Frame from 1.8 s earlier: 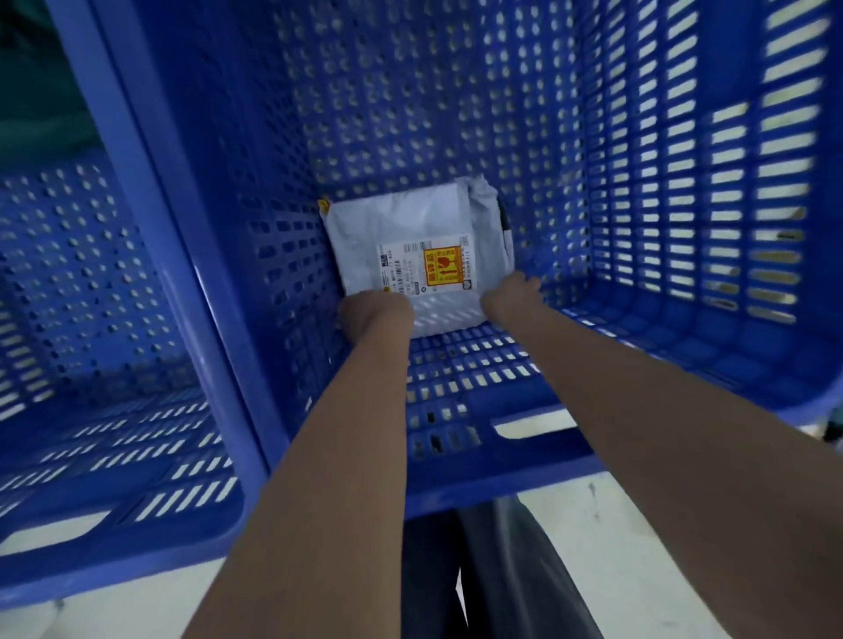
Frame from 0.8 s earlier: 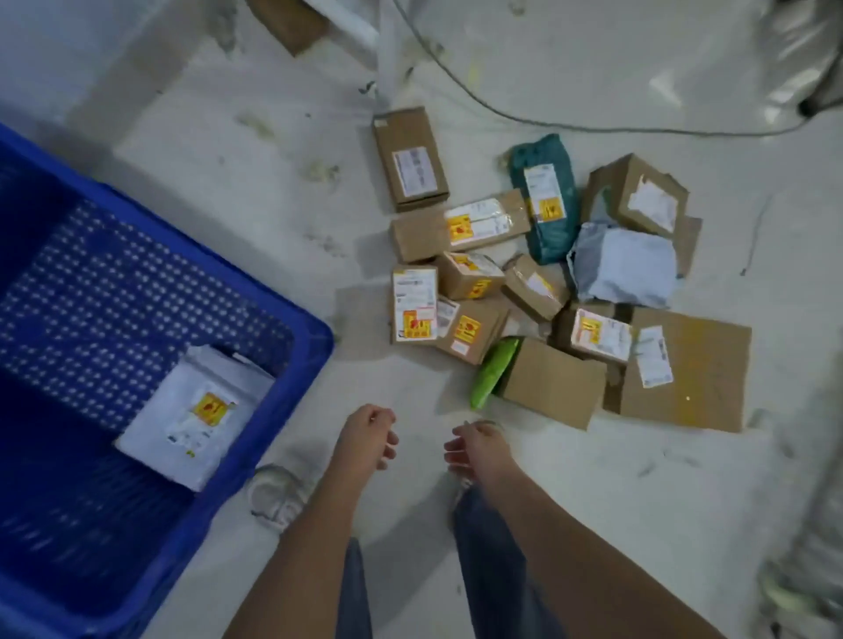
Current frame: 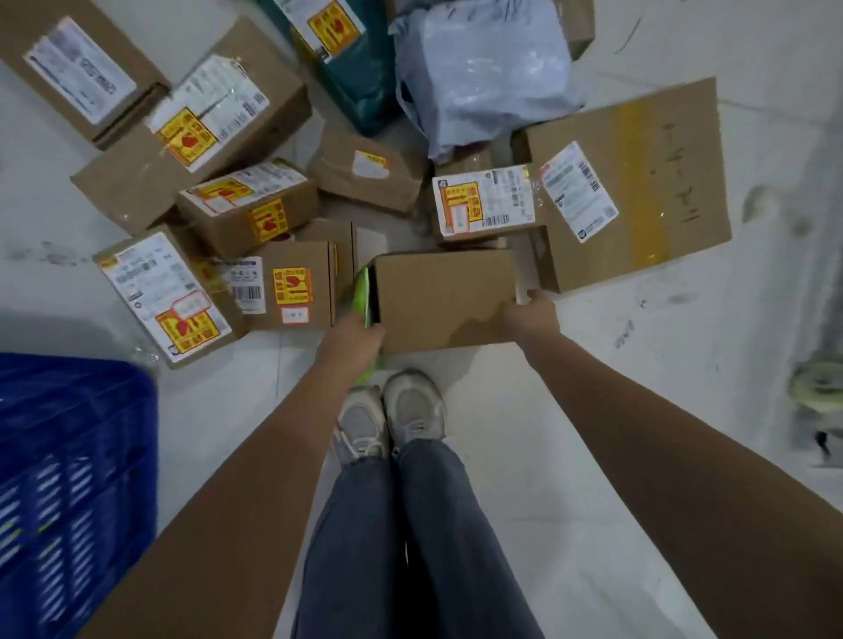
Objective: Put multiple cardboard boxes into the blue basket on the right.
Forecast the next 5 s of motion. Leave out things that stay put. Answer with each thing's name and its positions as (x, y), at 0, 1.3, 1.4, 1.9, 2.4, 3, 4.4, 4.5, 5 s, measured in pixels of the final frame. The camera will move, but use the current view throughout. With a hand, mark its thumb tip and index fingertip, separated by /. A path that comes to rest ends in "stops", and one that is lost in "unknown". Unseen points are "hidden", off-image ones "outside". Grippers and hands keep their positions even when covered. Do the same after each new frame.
medium cardboard box with white shipping label: (444, 299) (436, 302) (427, 305) (403, 284) (356, 368) (66, 283) outside outside outside
left hand: (376, 325)/(370, 335) (396, 318)/(356, 312) (419, 309)/(376, 302) (435, 214)/(296, 228) (218, 353)/(249, 305) outside outside outside outside
right hand: (500, 305)/(521, 297) (473, 331)/(523, 307) (452, 345)/(523, 302) (367, 360)/(411, 312) (457, 311)/(471, 286) (118, 488)/(254, 309) outside outside outside

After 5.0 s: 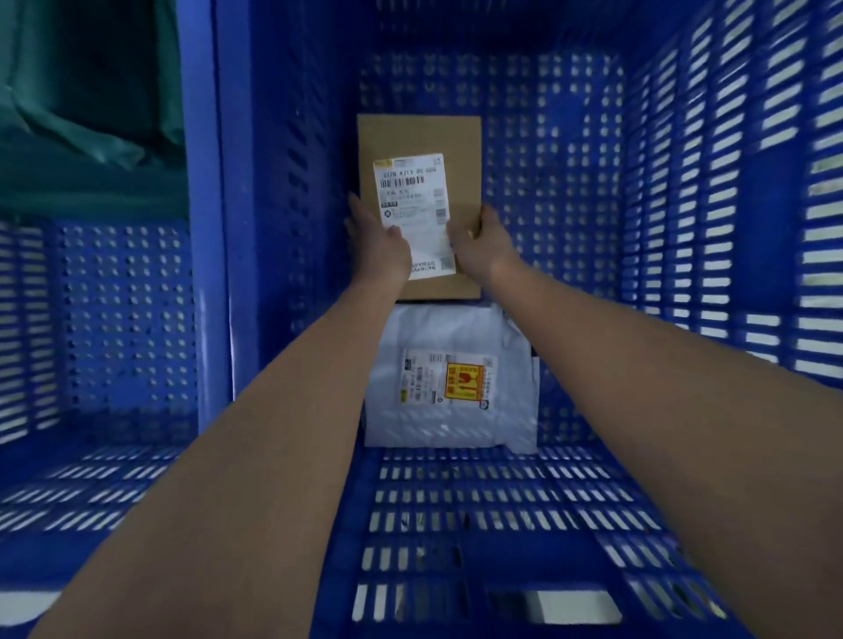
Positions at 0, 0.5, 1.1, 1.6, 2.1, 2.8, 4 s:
medium cardboard box with white shipping label: (419, 207) (410, 217) (398, 223) stops
left hand: (386, 227)/(345, 193) (429, 259)/(419, 209) (516, 398)/(531, 398) outside outside outside outside
right hand: (449, 218)/(471, 205) (440, 239)/(457, 218) (674, 452)/(668, 504) outside outside outside outside

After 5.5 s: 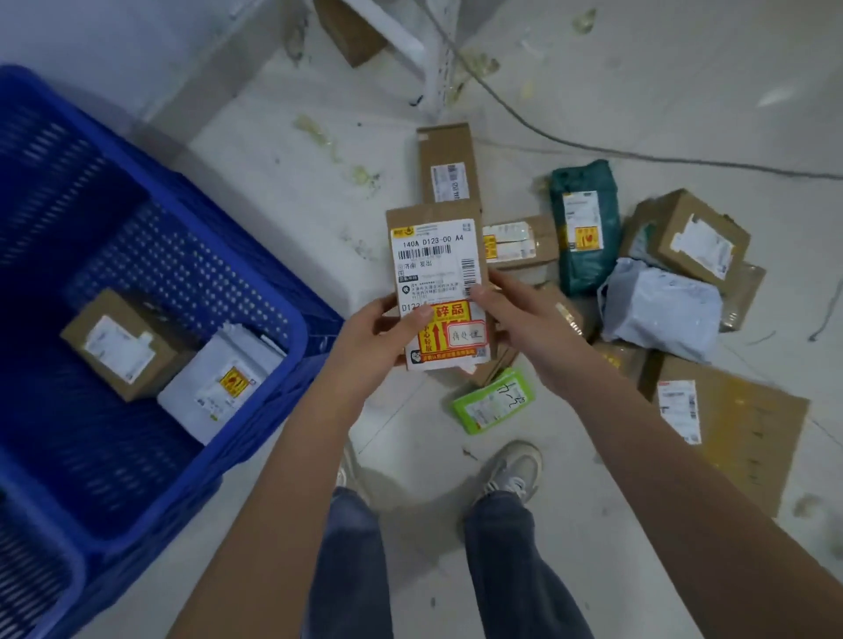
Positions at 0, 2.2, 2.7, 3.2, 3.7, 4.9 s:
small cardboard box with fragile sticker: (440, 285) (293, 319) (286, 318) stops
left hand: (427, 302)/(422, 289) (299, 335)/(301, 341) (215, 373)/(207, 378) (236, 385)/(245, 385) (410, 441)/(412, 447) (431, 347)/(414, 343)
right hand: (468, 285)/(461, 267) (303, 338)/(316, 330) (219, 346)/(221, 358) (344, 434)/(325, 438) (521, 486)/(518, 492) (433, 349)/(452, 344)

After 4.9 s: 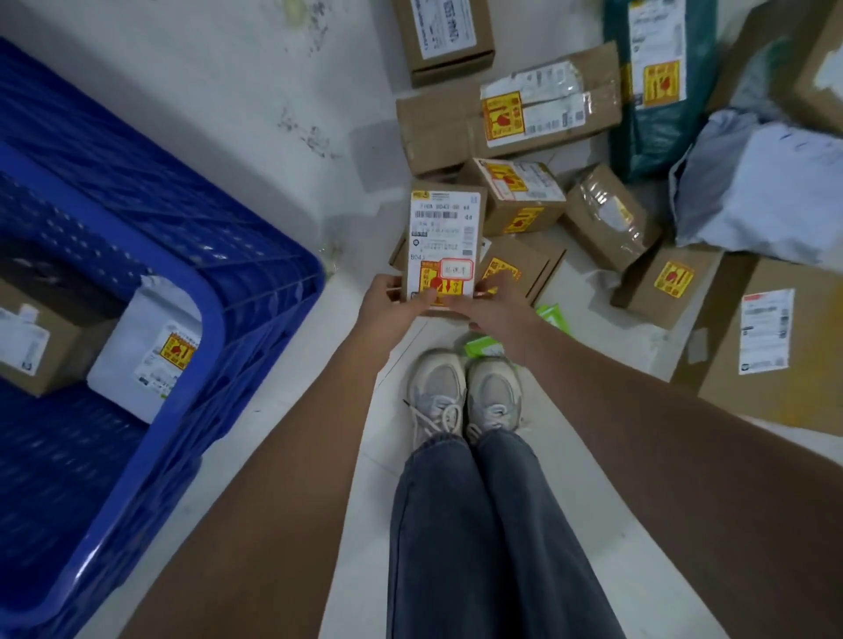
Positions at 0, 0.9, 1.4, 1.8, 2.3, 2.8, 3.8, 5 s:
small cardboard box with fragile sticker: (443, 246) (160, 324) outside outside (141, 299) (142, 272) outside outside
left hand: (435, 290)/(408, 283) (200, 297)/(200, 267) outside/(43, 338) (50, 347)/(81, 338) (196, 298)/(199, 305) (216, 281)/(214, 281) (112, 252)/(108, 246) (474, 183)/(471, 208)
right hand: (438, 293)/(465, 281) (242, 335)/(292, 244) (38, 358)/(91, 328) (83, 320)/(102, 305) (212, 285)/(230, 270) (233, 285)/(262, 247) (327, 333)/(308, 333) (494, 181)/(477, 214)

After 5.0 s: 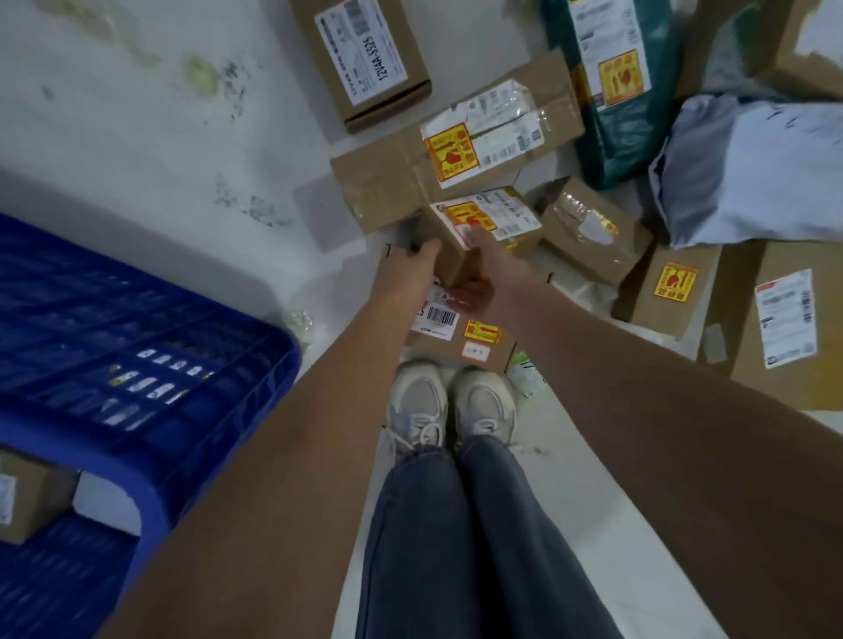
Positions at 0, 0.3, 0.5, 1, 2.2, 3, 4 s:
small cardboard box with two fragile stickers: (479, 231) (475, 240) (477, 259) (488, 275) outside (116, 435) (111, 451)
left hand: (435, 235)/(438, 259) (405, 252)/(409, 277) (447, 242)/(430, 260) (461, 259)/(436, 244) outside (73, 462)/(107, 443) (82, 485)/(123, 474)
right hand: (456, 228)/(446, 262) (460, 259)/(460, 285) (476, 310)/(481, 312) (554, 290)/(538, 256) outside (89, 448)/(114, 414) (42, 489)/(51, 458)

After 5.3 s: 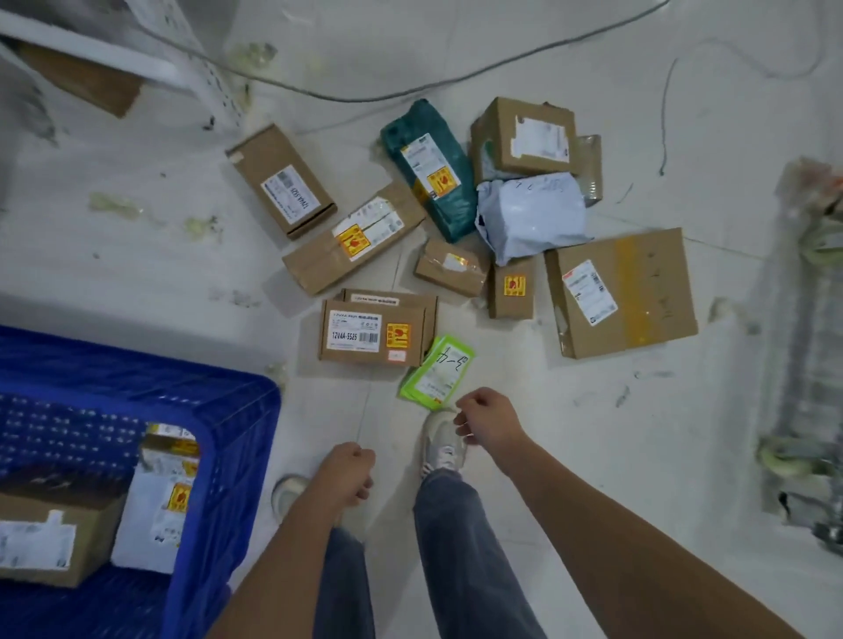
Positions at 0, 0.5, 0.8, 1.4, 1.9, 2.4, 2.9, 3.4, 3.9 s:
flat power adapter box with fragile sticker: (371, 332) (371, 332) (373, 332) (379, 328) (306, 365) outside (26, 471) (91, 428) (112, 423)
left hand: (368, 457)/(371, 467) (408, 353)/(401, 358) (339, 336)/(305, 333) (339, 348)/(323, 347) (228, 416)/(217, 406) outside (17, 541)/(27, 536) (118, 473)/(71, 477) (141, 460)/(101, 469)
right hand: (465, 406)/(458, 411) (498, 371)/(494, 372) (422, 351)/(427, 345) (421, 342)/(442, 336) (384, 387)/(389, 348) (26, 468)/(17, 435) (56, 434)/(61, 406) (127, 402)/(120, 371) (163, 400)/(132, 363)

